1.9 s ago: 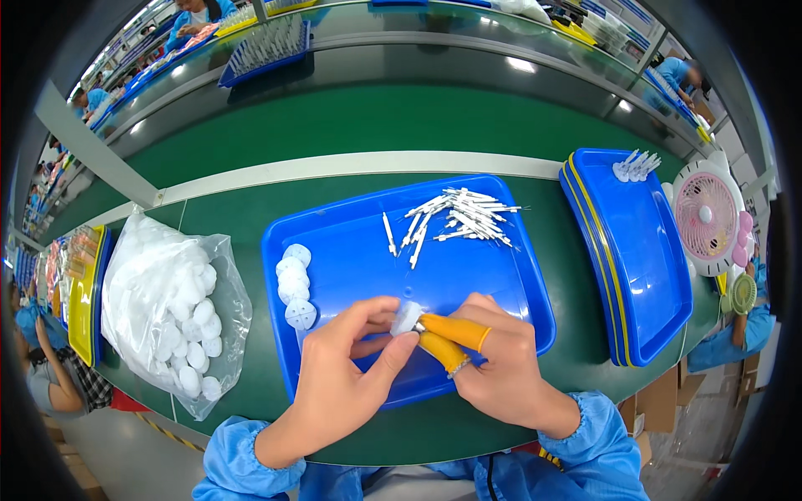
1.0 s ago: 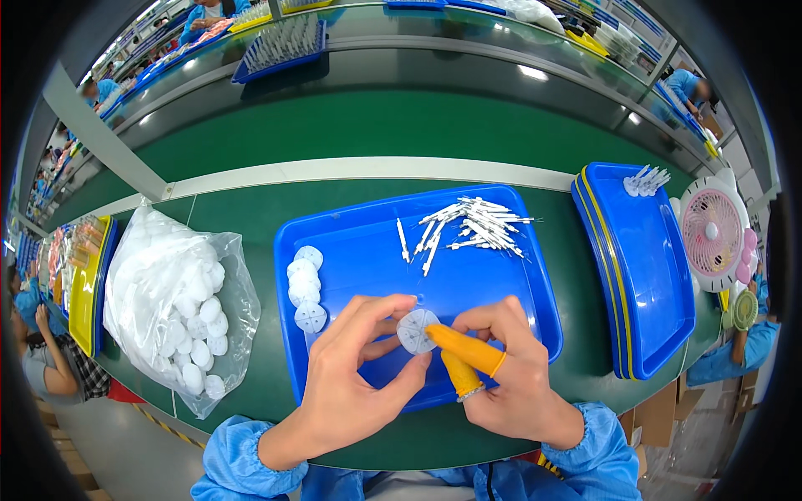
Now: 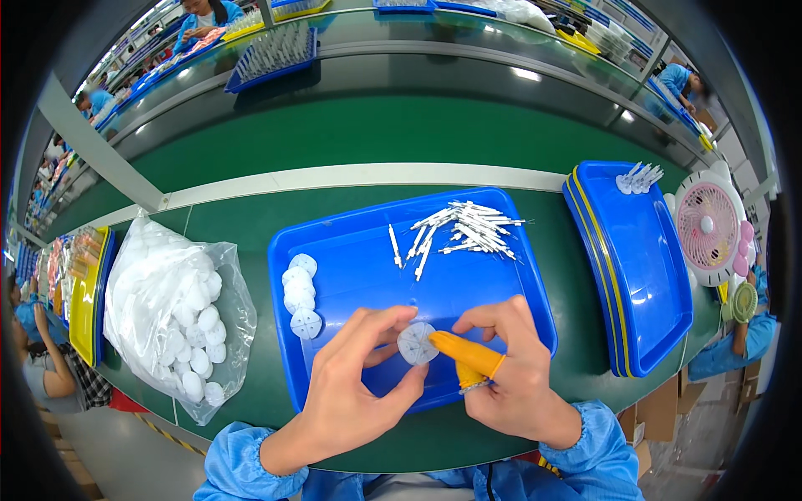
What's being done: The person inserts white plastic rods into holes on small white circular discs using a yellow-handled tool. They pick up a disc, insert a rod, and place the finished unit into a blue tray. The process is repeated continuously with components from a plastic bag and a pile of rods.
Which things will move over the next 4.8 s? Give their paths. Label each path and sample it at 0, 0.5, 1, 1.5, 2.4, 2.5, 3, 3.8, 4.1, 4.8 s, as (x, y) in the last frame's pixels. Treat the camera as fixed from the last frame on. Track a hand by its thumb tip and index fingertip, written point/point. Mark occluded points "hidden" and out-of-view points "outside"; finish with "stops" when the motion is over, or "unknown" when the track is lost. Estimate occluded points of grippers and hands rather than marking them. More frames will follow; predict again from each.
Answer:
white disc with inserted rods: (417, 343) (424, 351) (424, 349) (421, 346) (465, 342) (543, 299) (589, 185) (609, 183) (617, 183) (617, 183)
small bunch of white rods: hidden hidden hidden hidden hidden hidden hidden hidden (427, 241) (384, 310)
left hand: (422, 369)/(414, 309) (425, 375)/(422, 313) (423, 375)/(421, 313) (421, 373)/(416, 310) (422, 384)/(409, 308) (416, 372)/(400, 305) (410, 359)/(405, 322) (379, 340)/(373, 311) (329, 309)/(321, 282) (312, 293)/(294, 282)
right hand: (473, 375)/(446, 341) (468, 378)/(441, 348) (470, 375)/(440, 344) (468, 383)/(434, 354) (487, 359)/(493, 328) (556, 305)/(562, 282) (605, 182)/(604, 180) (608, 194)/(613, 185) (452, 281)/(439, 258) (411, 312)/(401, 303)

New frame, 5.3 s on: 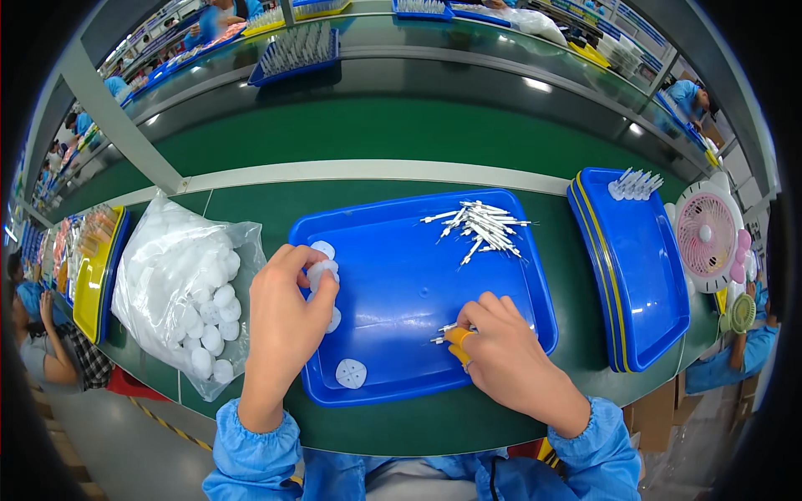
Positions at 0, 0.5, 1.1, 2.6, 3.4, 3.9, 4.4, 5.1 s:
white perforated plastic disc: (322, 274) (412, 319) (418, 325) (420, 327) (420, 332) (400, 309) (417, 325) (421, 334)
white plastic rod: hidden (438, 332) (433, 329) (440, 359) (428, 349) (422, 342) (436, 357) (424, 352)
white plastic rod: hidden hidden hidden (438, 337) (429, 336) (427, 338) (442, 354) (433, 348)
white plastic rod: hidden hidden hidden hidden hidden (458, 337) (439, 332) (429, 338)
left hand: (329, 274)/(323, 267) (412, 325)/(411, 306) (418, 339)/(411, 325) (419, 338)/(422, 319) (419, 346)/(416, 331) (400, 321)/(400, 311) (417, 336)/(417, 320) (420, 347)/(417, 332)
right hand: (467, 355)/(462, 348) (458, 364)/(440, 327) (461, 360)/(445, 329) (468, 366)/(445, 335) (451, 361)/(433, 334) (488, 354)/(473, 335) (472, 364)/(449, 331) (452, 363)/(434, 336)

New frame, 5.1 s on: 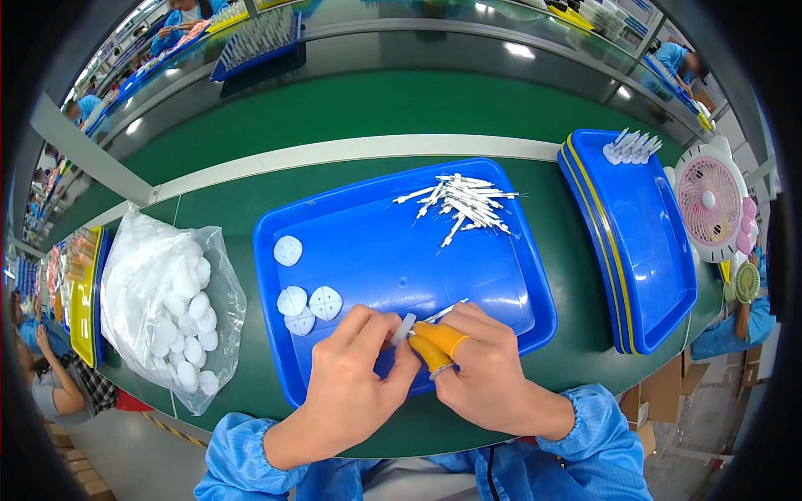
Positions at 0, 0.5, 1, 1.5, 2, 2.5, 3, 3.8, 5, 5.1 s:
white perforated plastic disc: (403, 329) (382, 306) (398, 317) (399, 320) (405, 313) (406, 319) (407, 318) (416, 327) stops
white plastic rod: (412, 333) (414, 334) (427, 349) hidden hidden hidden hidden hidden hidden hidden
white plastic rod: (446, 311) (441, 310) (418, 325) (411, 327) (416, 321) hidden hidden hidden hidden hidden
left hand: (403, 344)/(398, 328) (382, 322)/(379, 304) (393, 331)/(389, 314) (399, 335)/(393, 319) (404, 336)/(396, 311) (410, 347)/(399, 294) (410, 347)/(398, 291) (413, 359)/(405, 295) (417, 357)/(408, 291) (419, 357)/(410, 291)
right hand: (440, 358)/(417, 331) (468, 336)/(449, 310) (465, 352)/(427, 322) (442, 363)/(423, 335) (444, 354)/(422, 322) (451, 353)/(424, 323) (462, 373)/(428, 337) (472, 360)/(438, 322) stops

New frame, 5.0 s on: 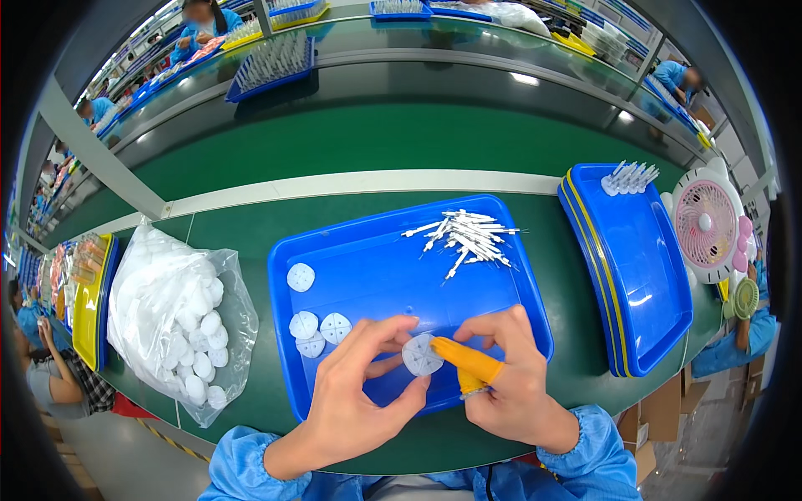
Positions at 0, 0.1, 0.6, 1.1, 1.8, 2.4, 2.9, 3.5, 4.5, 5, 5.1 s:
white perforated plastic disc: (422, 354) (422, 355) (427, 359) (426, 357) (424, 356) (430, 360) (480, 331) (594, 188) stops
white perforated plastic disc: (335, 328) (335, 328) (335, 328) (335, 328) (335, 328) (335, 328) (334, 329) (361, 327) (370, 325) stops
bunch of white rods: hidden hidden hidden hidden hidden hidden hidden hidden (446, 299) (444, 344) (462, 326)
left hand: (420, 380)/(414, 319) (423, 380)/(416, 319) (427, 386)/(425, 325) (425, 384)/(420, 322) (426, 383)/(422, 321) (429, 390)/(426, 320) (337, 328)/(327, 304) (363, 332)/(357, 312) (377, 328)/(370, 320) stops
right hand: (476, 380)/(446, 347) (474, 382)/(444, 349) (474, 383)/(439, 356) (473, 386)/(439, 357) (466, 394)/(434, 367) (475, 366)/(465, 338) (479, 336)/(480, 321) (607, 178)/(604, 168) (474, 304)/(463, 288) (484, 355)/(466, 333) (482, 354)/(461, 327)

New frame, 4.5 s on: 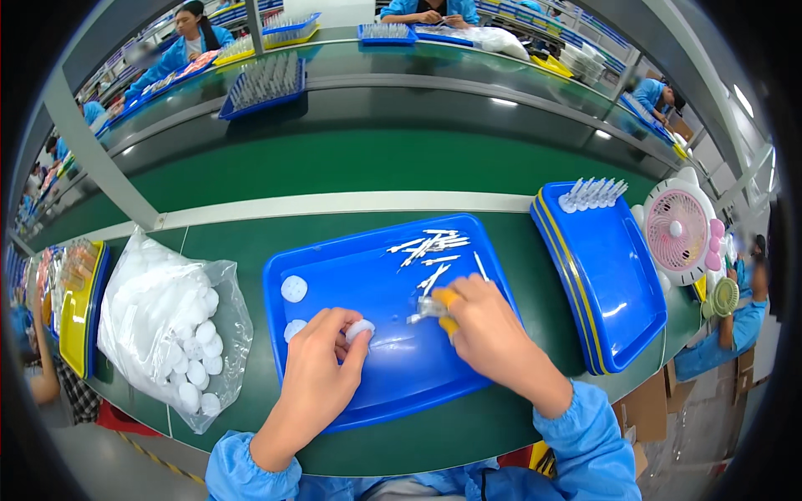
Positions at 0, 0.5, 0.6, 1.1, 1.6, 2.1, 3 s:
white perforated plastic disc: (360, 332) (361, 330) (364, 332) (392, 347) (390, 346) (390, 343) (383, 343)
bunch of white rods: (429, 308) (428, 348) (444, 330) (444, 330) (444, 330) (444, 330) hidden
left hand: (366, 335)/(359, 328) (365, 332)/(359, 326) (367, 333)/(362, 326) (392, 359)/(393, 342) (390, 358)/(387, 343) (388, 355)/(387, 341) (379, 355)/(376, 340)
right hand: (455, 313)/(444, 298) (466, 359)/(448, 339) (464, 357)/(444, 332) (427, 376)/(410, 347) (430, 376)/(415, 344) (440, 378)/(420, 349) (439, 363)/(422, 347)

